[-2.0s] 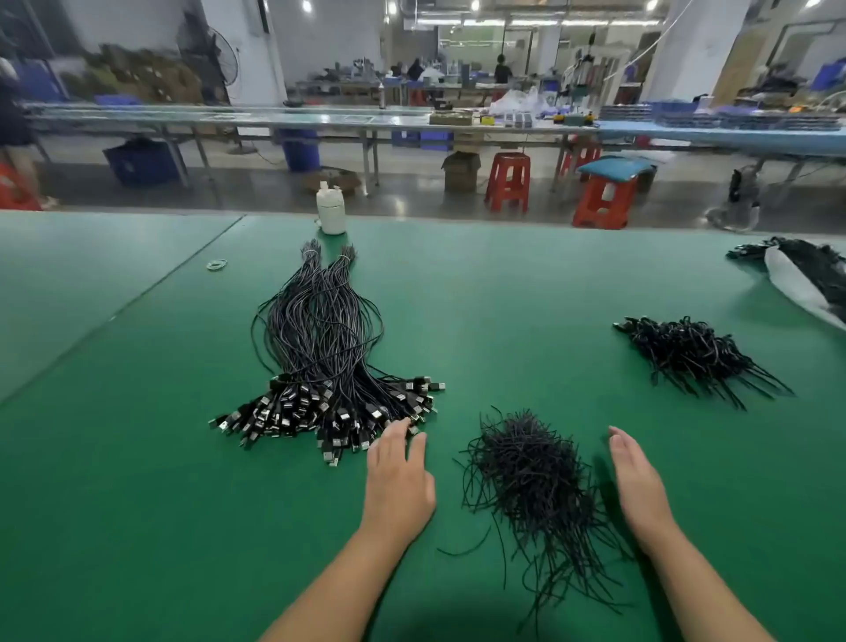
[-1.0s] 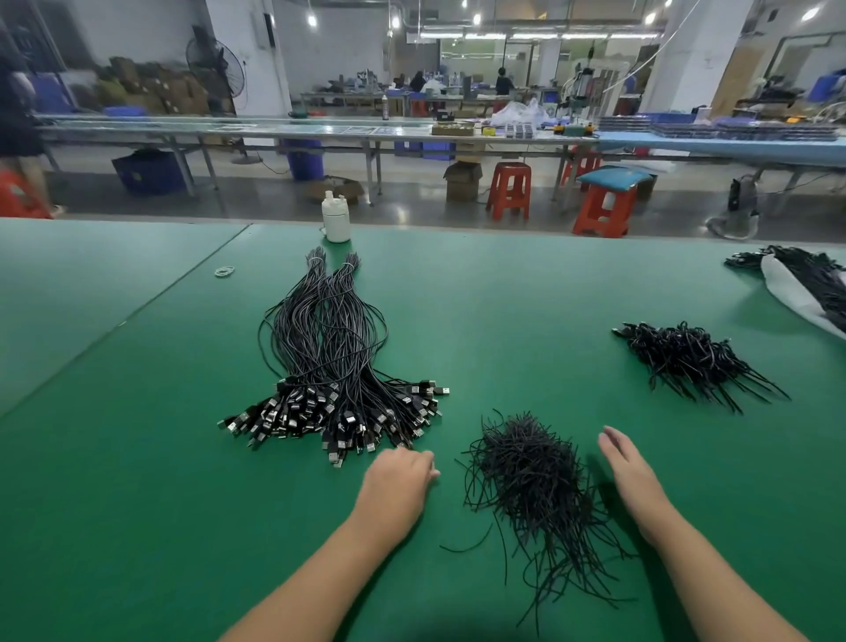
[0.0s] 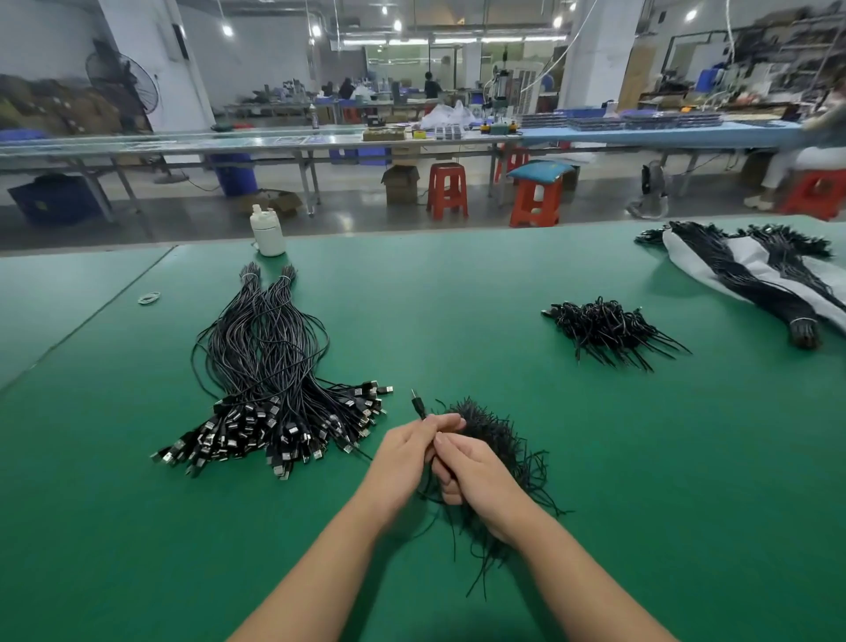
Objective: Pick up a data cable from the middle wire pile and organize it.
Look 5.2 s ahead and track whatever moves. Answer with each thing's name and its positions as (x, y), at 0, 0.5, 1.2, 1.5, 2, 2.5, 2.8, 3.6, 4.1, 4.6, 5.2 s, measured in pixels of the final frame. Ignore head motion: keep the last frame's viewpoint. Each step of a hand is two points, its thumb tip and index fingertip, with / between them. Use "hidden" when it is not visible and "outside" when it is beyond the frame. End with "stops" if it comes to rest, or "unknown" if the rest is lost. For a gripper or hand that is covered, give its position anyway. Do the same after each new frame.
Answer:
black USB data cable: (428, 430) (422, 456) (431, 486) (421, 466) (413, 552) (429, 466) (415, 467) (406, 468) (411, 466) (428, 482) (429, 501)
left hand: (435, 418)/(462, 420) (414, 419)/(449, 416) (433, 492)/(427, 538) (417, 460)/(438, 475) (399, 430)/(421, 453) (422, 467)/(447, 480) (384, 412)/(408, 412) (401, 437)/(429, 453) (405, 430)/(434, 441) (438, 455)/(465, 477) (441, 475)/(450, 501)
right hand: (433, 435)/(429, 466) (426, 453)/(431, 490) (415, 479)/(426, 508) (427, 460)/(438, 494) (452, 459)/(475, 494) (432, 455)/(441, 485) (424, 465)/(439, 496) (424, 472)/(426, 501) (416, 488)/(410, 455) (412, 505)/(411, 476) (416, 523)/(439, 512)

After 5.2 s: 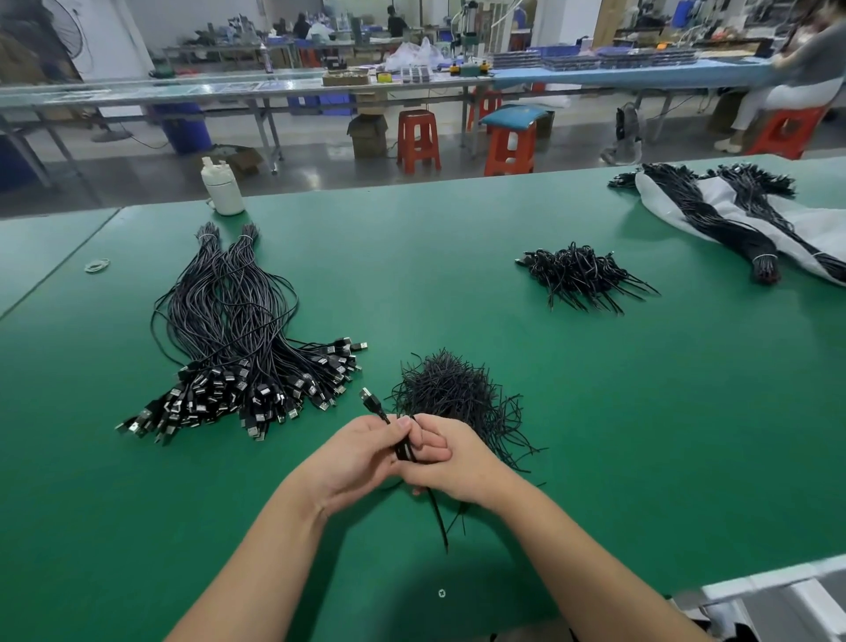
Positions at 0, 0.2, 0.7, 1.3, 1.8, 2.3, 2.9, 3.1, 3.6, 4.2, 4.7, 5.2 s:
black USB data cable: (404, 447) (415, 439) (404, 426) (413, 411) (440, 396) (406, 413) (418, 400) (417, 402) (411, 425) (410, 434) (402, 444) (404, 446)
black twist tie: (393, 486) (393, 486) (393, 486) (393, 486) (406, 465) (396, 425) (408, 417) (412, 415) hidden hidden hidden hidden
left hand: (415, 422)/(425, 446) (413, 426)/(429, 450) (420, 425)/(410, 428) (417, 415)/(409, 415) (399, 461)/(388, 465) (399, 422)/(406, 424) (399, 418)/(409, 421) (402, 422)/(407, 420) (405, 418)/(412, 423) (406, 424)/(406, 430) (413, 417)/(405, 442) (393, 437)/(398, 444)
right hand: (393, 469)/(414, 457) (407, 457)/(423, 450) (418, 438)/(410, 443) (419, 418)/(416, 441) (444, 406)/(440, 429) (410, 421)/(406, 418) (425, 408)/(413, 424) (422, 407)/(426, 434) (403, 433)/(416, 451) (406, 441)/(418, 443) (401, 443)/(410, 440) (399, 448)/(415, 449)

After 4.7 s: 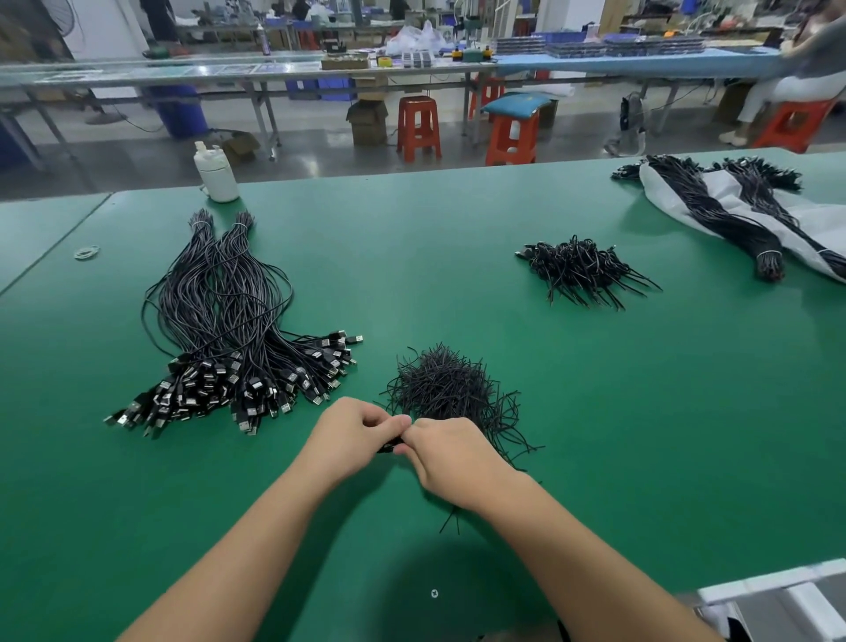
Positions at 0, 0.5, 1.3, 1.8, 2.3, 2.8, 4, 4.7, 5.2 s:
black USB data cable: (397, 442) (398, 444) (400, 405) (407, 416) (402, 395) (405, 403) (407, 408) (415, 422) (516, 355)
left hand: (408, 414)/(400, 440) (388, 434)/(392, 442) (388, 410)/(389, 415) (391, 409)/(389, 414) (389, 402)/(387, 406) (380, 400)/(385, 402) (387, 402)/(390, 400) (380, 402)/(400, 398) (335, 421)/(326, 399)
right hand: (396, 441)/(405, 437) (393, 446)/(409, 447) (401, 398)/(404, 399) (405, 401)/(404, 397) (406, 394)/(399, 395) (413, 390)/(392, 392) (399, 412)/(389, 391) (410, 398)/(404, 424) (519, 350)/(531, 380)

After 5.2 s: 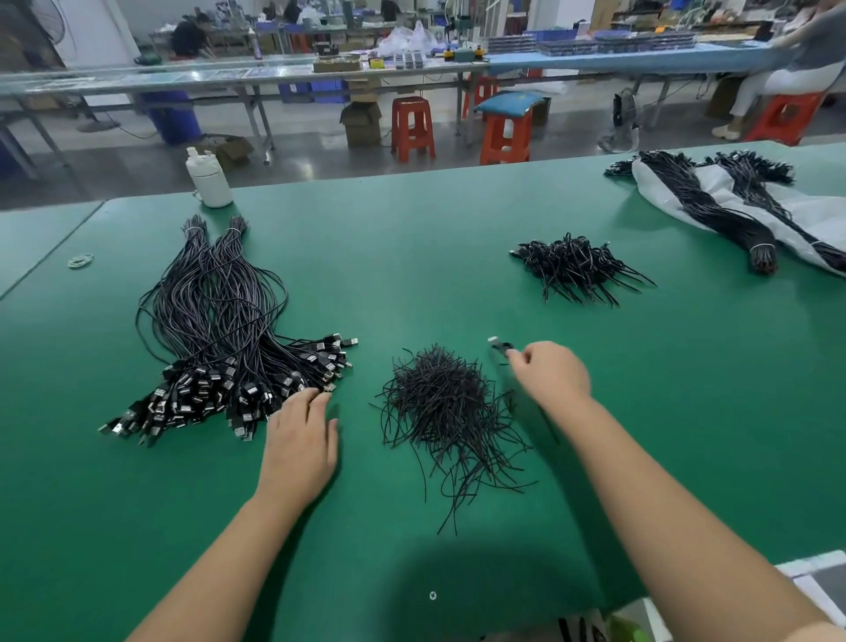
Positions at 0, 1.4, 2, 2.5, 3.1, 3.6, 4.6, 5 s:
black USB data cable: (510, 355) (574, 370) stops
black USB data cable: hidden hidden (303, 348) (341, 391) (395, 391) (387, 404) (361, 443) (358, 422)
left hand: (331, 425)/(322, 403) (320, 378)/(317, 351) (310, 372)/(315, 356) (389, 418)/(382, 422) (388, 380)/(400, 369) (382, 382)/(419, 369) (335, 371)/(369, 409) (339, 382)/(380, 382)
right hand: (513, 350)/(526, 379) (534, 380)/(525, 389) (534, 380)/(522, 393) (535, 374)/(523, 384) (398, 398)/(383, 428) (396, 407)/(384, 443) (388, 417)/(409, 451) (371, 431)/(383, 461)

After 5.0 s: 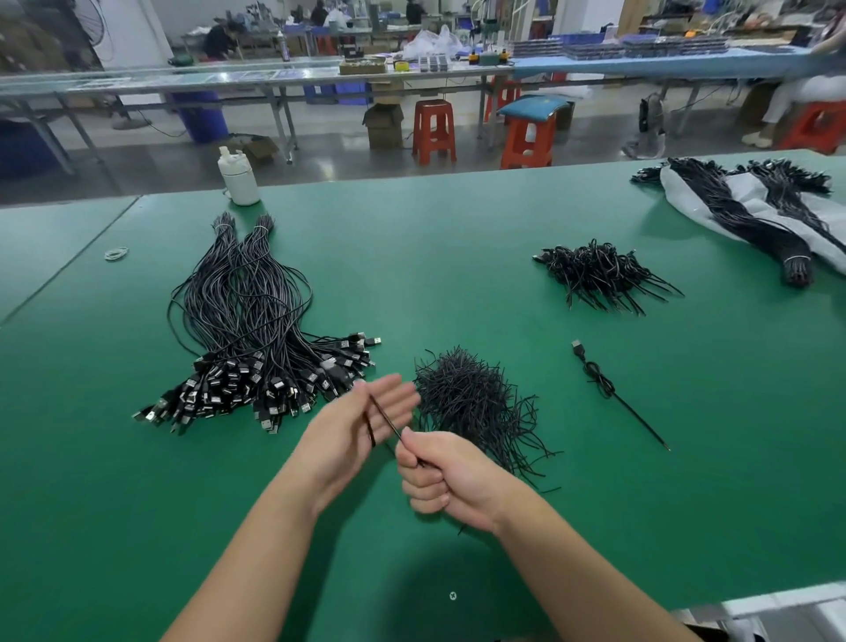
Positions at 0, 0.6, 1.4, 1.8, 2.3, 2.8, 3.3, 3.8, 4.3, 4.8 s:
black USB data cable: (386, 420) (395, 417) (394, 417) (402, 421) (414, 427) (418, 429) (424, 438) (433, 409) (425, 417) (458, 401)
left hand: (368, 380)/(407, 382) (380, 400)/(404, 411) (400, 405)/(421, 420) (405, 389)/(435, 404) (426, 394)/(454, 413) (441, 394)/(460, 427) (445, 414)/(458, 450) (436, 406)/(443, 432) (435, 422)/(431, 426) (389, 398)/(391, 391)
right hand: (398, 429)/(410, 460) (402, 417)/(411, 446) (410, 409)/(413, 436) (404, 419)/(409, 465) (401, 454)/(402, 416) (404, 448)/(412, 426) (406, 464)/(430, 442) (434, 425)/(432, 409) (426, 441)/(424, 443) (463, 409)/(457, 422)

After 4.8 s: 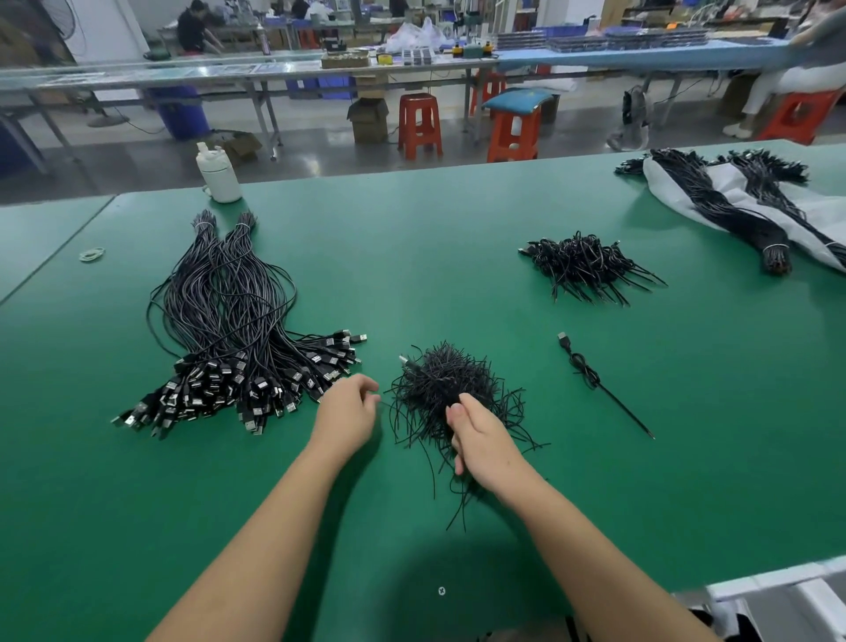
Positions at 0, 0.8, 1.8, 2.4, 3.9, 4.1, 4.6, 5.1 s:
black USB data cable: (444, 396) (460, 394) (429, 395) (432, 415) (417, 438) (418, 424) (429, 405) (440, 413)
black twist tie: (387, 393) (385, 392) (425, 409) (432, 408) hidden hidden hidden hidden
left hand: (376, 395)/(377, 388) (369, 388)/(371, 391) (414, 422)/(422, 416) (421, 404)/(427, 407) (413, 425)/(412, 432) (412, 412)/(411, 415) (417, 403)/(416, 409) (412, 399)/(415, 404)
right hand: (449, 404)/(443, 417) (465, 400)/(460, 425) (438, 403)/(441, 426) (430, 420)/(428, 441) (431, 434)/(433, 400) (439, 422)/(420, 400) (433, 401)/(422, 393) (430, 395)/(416, 392)

